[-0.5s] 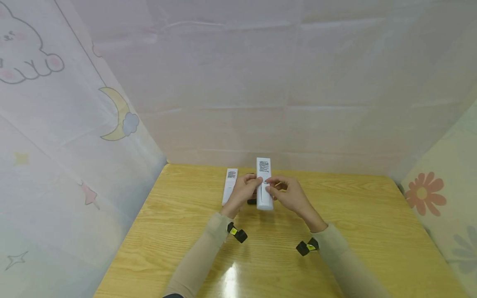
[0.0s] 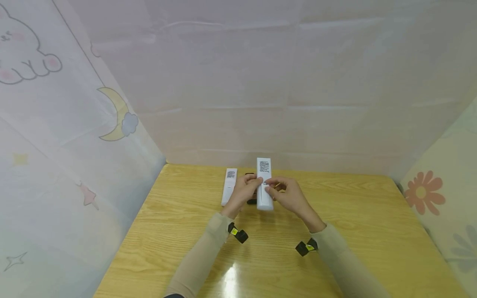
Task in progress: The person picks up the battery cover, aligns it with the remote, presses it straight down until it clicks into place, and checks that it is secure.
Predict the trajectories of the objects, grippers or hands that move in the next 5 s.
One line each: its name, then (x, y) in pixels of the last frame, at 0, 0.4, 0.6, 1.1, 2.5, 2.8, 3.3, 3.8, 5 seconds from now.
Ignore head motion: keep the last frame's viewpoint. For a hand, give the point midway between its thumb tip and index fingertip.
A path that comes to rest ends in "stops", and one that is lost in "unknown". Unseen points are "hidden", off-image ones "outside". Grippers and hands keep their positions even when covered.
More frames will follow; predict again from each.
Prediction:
white remote control with QR code: (265, 183) (264, 183) (264, 183) (262, 182) (263, 181) (262, 181) (257, 180) (248, 178) (228, 177)
white battery cover: (266, 194) (266, 194) (265, 194) (264, 194) (264, 193) (262, 193) (258, 192) (249, 191) (228, 189)
left hand: (266, 177) (265, 177) (265, 177) (265, 176) (265, 175) (263, 174) (260, 176) (251, 175) (230, 174)
right hand: (271, 188) (271, 188) (272, 185) (272, 183) (271, 182) (270, 182) (266, 181) (259, 180) (238, 183)

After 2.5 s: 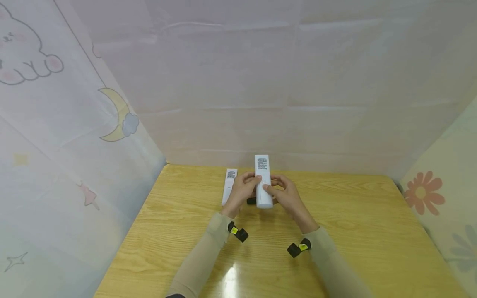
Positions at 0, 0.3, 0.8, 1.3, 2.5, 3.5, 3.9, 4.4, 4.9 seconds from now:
white remote control with QR code: (263, 181) (262, 181) (257, 180) (248, 178) (228, 177) (214, 176) (211, 175) (207, 182) (207, 185)
white battery cover: (264, 193) (262, 193) (258, 192) (249, 191) (228, 189) (213, 187) (210, 187) (205, 192) (205, 195)
left hand: (265, 175) (263, 175) (260, 177) (251, 176) (230, 174) (215, 174) (212, 176) (208, 181) (207, 184)
right hand: (271, 182) (270, 182) (266, 181) (259, 180) (238, 183) (223, 181) (219, 183) (214, 189) (214, 191)

